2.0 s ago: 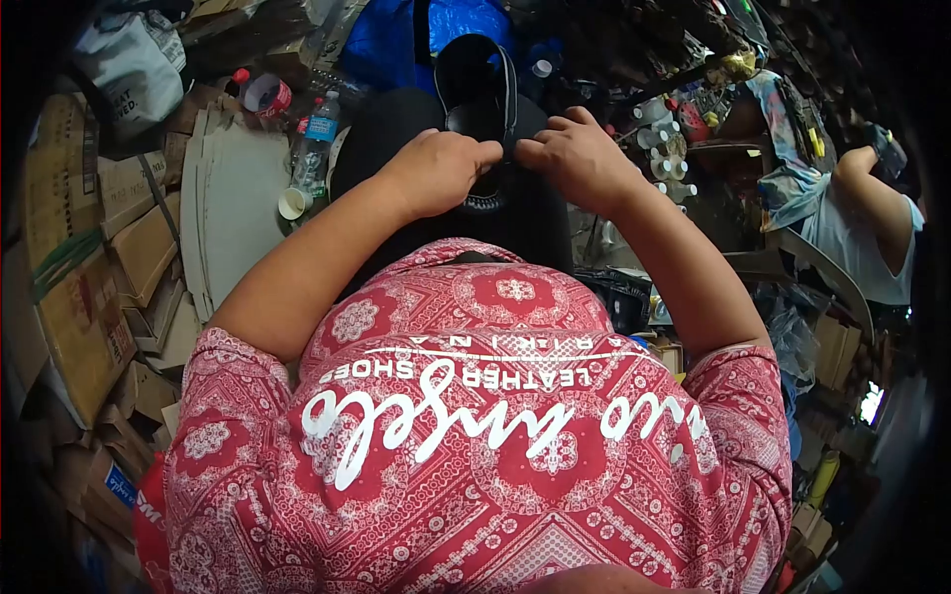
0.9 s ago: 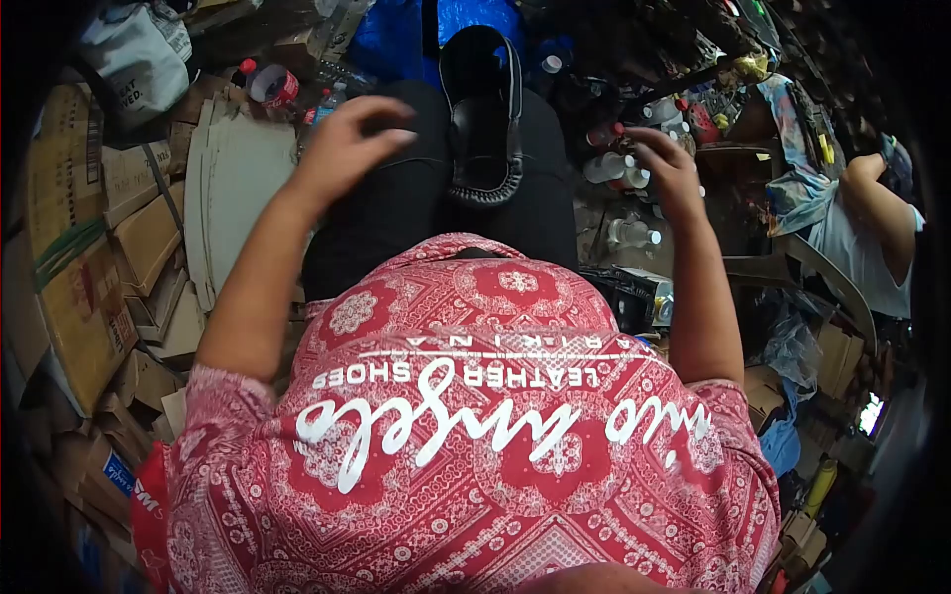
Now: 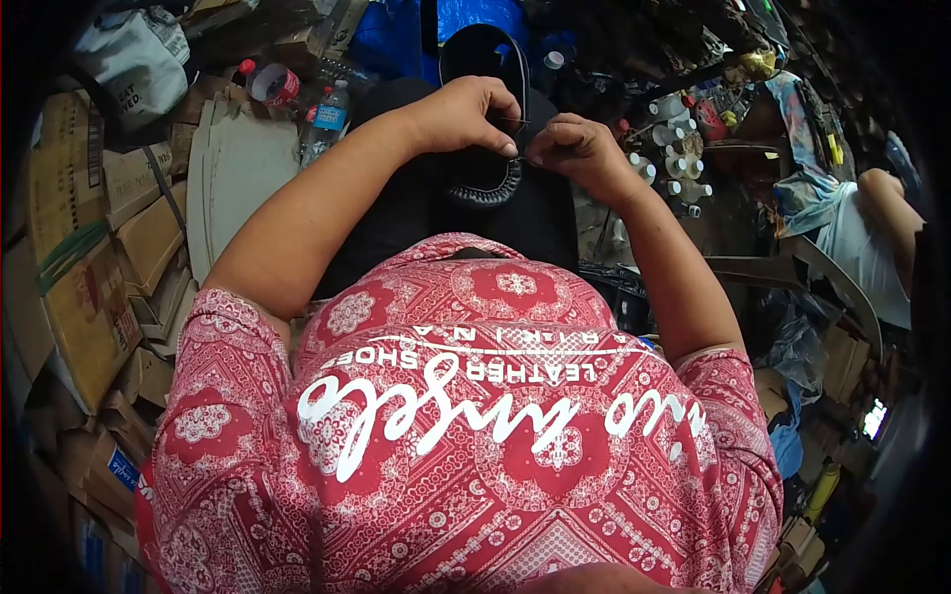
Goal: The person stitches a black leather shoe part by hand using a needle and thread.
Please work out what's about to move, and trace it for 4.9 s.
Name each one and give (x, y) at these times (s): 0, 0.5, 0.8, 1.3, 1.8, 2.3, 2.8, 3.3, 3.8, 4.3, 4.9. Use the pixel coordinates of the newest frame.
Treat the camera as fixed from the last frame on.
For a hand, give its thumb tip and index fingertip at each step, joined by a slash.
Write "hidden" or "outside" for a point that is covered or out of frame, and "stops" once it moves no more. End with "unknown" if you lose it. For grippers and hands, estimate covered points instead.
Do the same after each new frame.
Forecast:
sewing needle with dark thread: (525, 156) (518, 158) (506, 136) (505, 157) (549, 156) (550, 154) (575, 152) (514, 153) (553, 148) (528, 145) (516, 143)
left hand: (509, 158)/(512, 128) (495, 164)/(516, 150) (489, 153)/(507, 135) (486, 138)/(486, 108) (427, 79)/(428, 83) (411, 61)/(419, 91) (309, 120)/(302, 98) (487, 203)/(490, 179) (487, 162)/(487, 141) (503, 121)/(502, 75) (504, 138)/(505, 126)
right hand: (536, 163)/(531, 154) (544, 175)/(526, 165) (527, 165)/(513, 158) (516, 164)/(519, 153) (559, 165)/(570, 170) (555, 183)/(578, 190) (615, 131)/(599, 132) (525, 167)/(538, 160) (576, 165)/(577, 165) (556, 157)/(539, 145) (548, 152)/(530, 144)

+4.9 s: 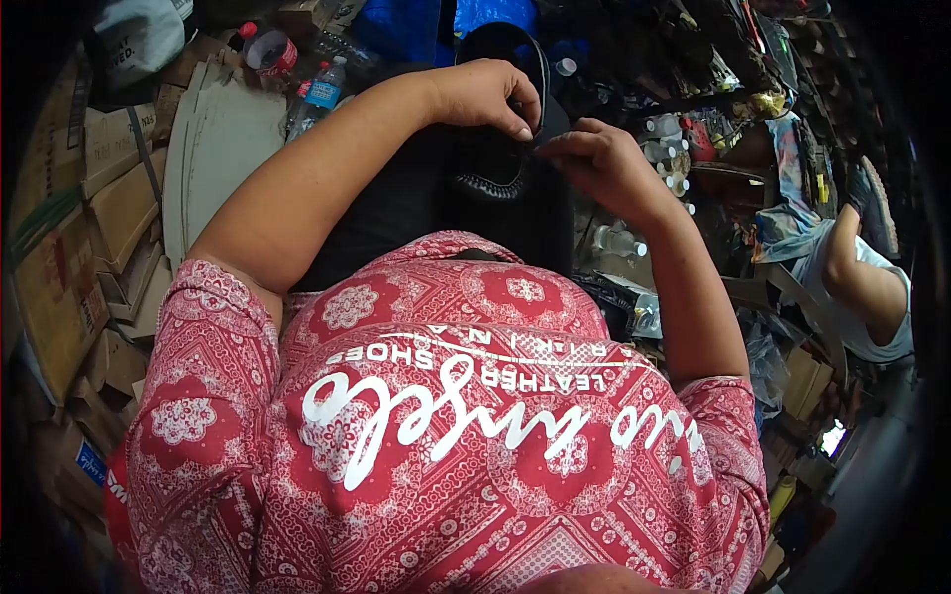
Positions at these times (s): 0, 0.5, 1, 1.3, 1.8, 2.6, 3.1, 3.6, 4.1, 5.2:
sewing needle with dark thread: (533, 150) (535, 151) (516, 154) (352, 63) (386, 48) (369, 30) (344, 12) (505, 146) (515, 153) (523, 152)
left hand: (522, 143)/(522, 130) (520, 144)/(530, 133) (484, 137)/(494, 102) (311, 47)/(355, 31) (364, 41)/(386, 23) (315, 11)/outside outside (464, 154)/(479, 145) (476, 149)/(494, 144) (491, 148)/(500, 136)
right hand: (564, 164)/(547, 153) (559, 165)/(543, 153) (552, 164)/(542, 152) (551, 179)/(538, 160) (547, 191)/(534, 161) (550, 196)/(537, 163) (550, 196)/(536, 161) (559, 186)/(539, 164) (561, 164)/(540, 156) (556, 168)/(539, 148)

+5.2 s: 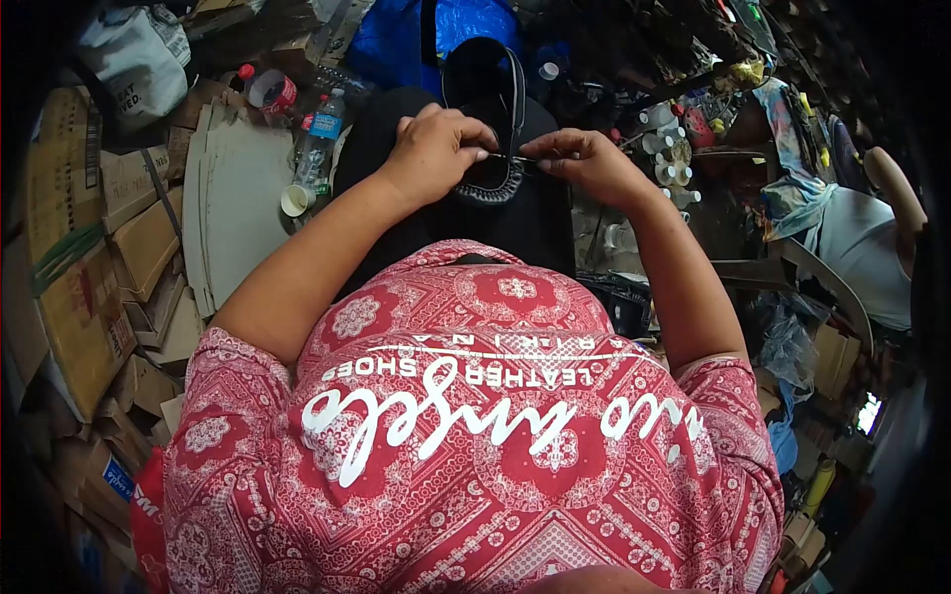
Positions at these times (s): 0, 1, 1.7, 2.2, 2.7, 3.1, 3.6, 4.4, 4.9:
sewing needle with dark thread: (508, 156) (511, 158) (549, 146) (513, 139) (438, 137) (588, 155) (530, 147) (520, 158) (512, 145)
left hand: (477, 157)/(484, 144) (493, 158)/(487, 148) (491, 160)/(492, 155) (484, 159)/(489, 155) (415, 139)/(412, 143) (296, 127)/(297, 136) (504, 139)/(506, 95) (495, 162)/(517, 151) (493, 150)/(504, 137)
right hand: (542, 168)/(524, 151) (517, 163)/(527, 159) (566, 165)/(572, 165) (541, 152)/(529, 143) (591, 128)/(594, 129) (679, 124)/(675, 137) (555, 147)/(545, 139) (551, 177)/(536, 171) (537, 162)/(527, 159)

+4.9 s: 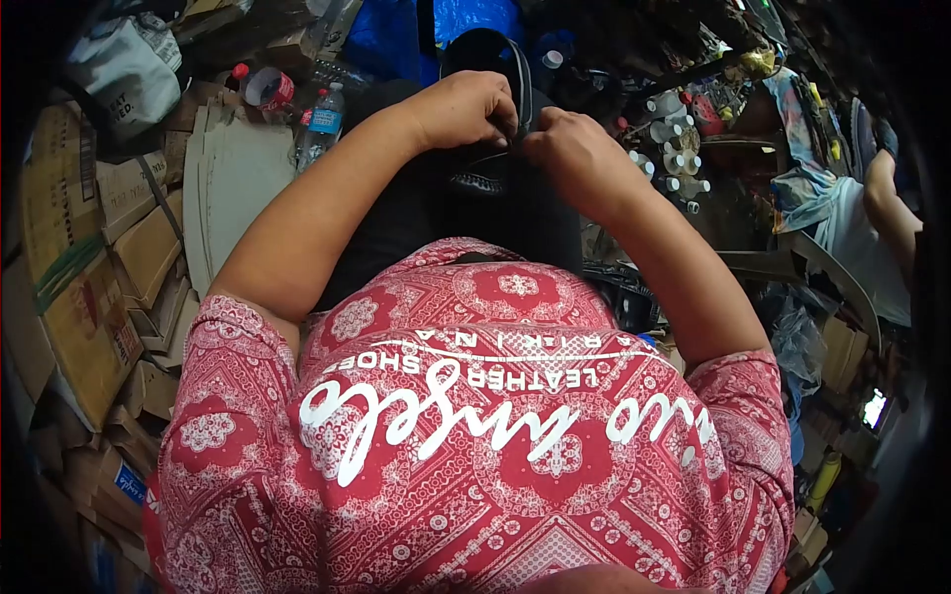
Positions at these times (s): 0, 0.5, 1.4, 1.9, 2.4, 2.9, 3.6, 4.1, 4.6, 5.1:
black leather shoe upper: (484, 111) (484, 111) (484, 111) (482, 106) (486, 102) (485, 89) (486, 114) stops
sewing needle with dark thread: (514, 140) (599, 131) (564, 160) (560, 131) (537, 162) (718, 153) (593, 171) (596, 168) (625, 221) hidden
left hand: (494, 144)/(506, 130) (421, 212)/(418, 189) (395, 68)/(387, 70) (487, 203)/(502, 165) (484, 197)/(499, 169) (492, 150)/(493, 136) (419, 31)/(440, 76) (390, 63)/(389, 81) (206, 178)/(202, 177) outside
right hand: (541, 157)/(530, 153) (610, 139)/(594, 146) (581, 153)/(569, 183) (567, 121)/(560, 128) (544, 173)/(558, 169) (807, 159)/(795, 142) (601, 178)/(621, 184) (591, 193)/(609, 197) (632, 206)/(630, 206) (601, 226)/(604, 224)

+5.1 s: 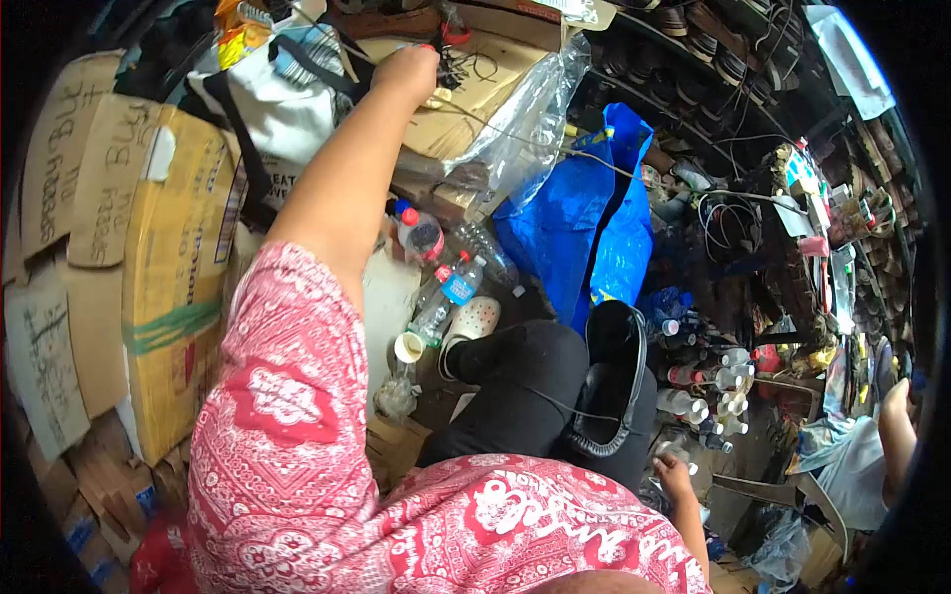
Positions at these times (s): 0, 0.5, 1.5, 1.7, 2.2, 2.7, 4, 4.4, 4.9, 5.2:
black leather shoe upper: (609, 379) (609, 379) (611, 359) (626, 327) (549, 291) (553, 294) (562, 295) (559, 294) stops
small dark cutting tool: hidden hidden (727, 424) (717, 414) (592, 405) (576, 396) (579, 395) (581, 392) (563, 387) (561, 381)
left hand: (423, 73)/(429, 68) (408, 57)/(408, 49) (588, 448)/(609, 430) (605, 387)/(633, 378) (520, 380)/(548, 364) (523, 378)/(546, 362) (522, 387)/(540, 365) unknown
right hand: (651, 463)/(653, 459) (653, 475)/(655, 474) (752, 401)/(735, 385) (725, 410)/(716, 382) (584, 406)/(578, 381) (576, 399)/(569, 376) (579, 401)/(569, 381) (582, 397)/(571, 377) (564, 397)/(559, 373) (557, 390)/(553, 365)

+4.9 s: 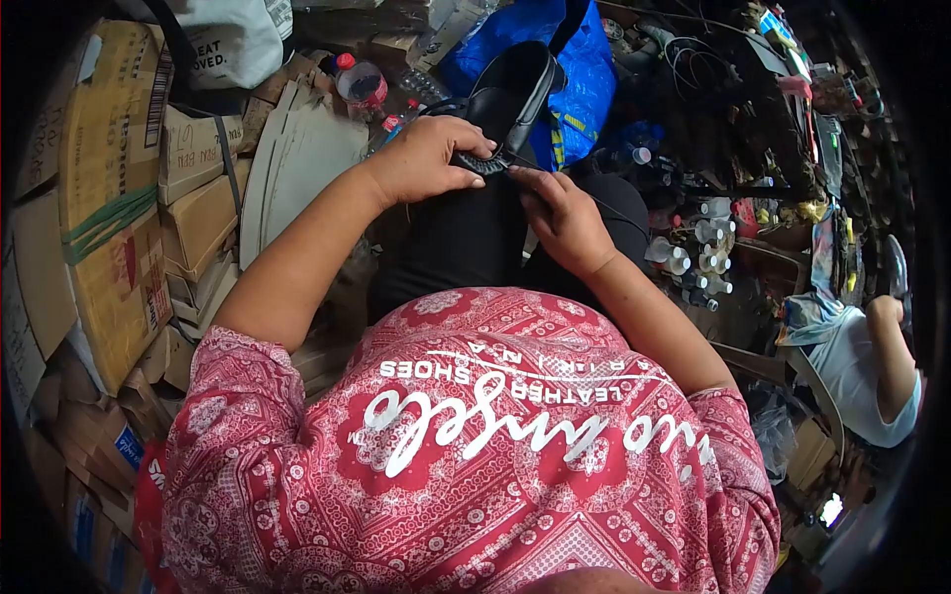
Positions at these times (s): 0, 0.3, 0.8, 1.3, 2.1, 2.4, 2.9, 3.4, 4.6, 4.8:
black leather shoe upper: (508, 105) (506, 104) (503, 103) (499, 95) (460, 82) (417, 80) (364, 90) (542, 98) (597, 190) (599, 191)
sewing needle with dark thread: hidden hidden hidden hidden (575, 191) (575, 191) (575, 191) (608, 163) (599, 214) (602, 216)
small dark cutting tool: (523, 184) (520, 180) (516, 179) (535, 189) (569, 91) outside outside hidden hidden hidden
right hand: (527, 201)/(517, 172) (517, 195)/(509, 165) (529, 188)/(516, 167) (528, 171)/(511, 171) (600, 120)/(569, 85) outside outside (625, 159)/(620, 148) (641, 253)/(636, 240) (643, 254)/(639, 239)

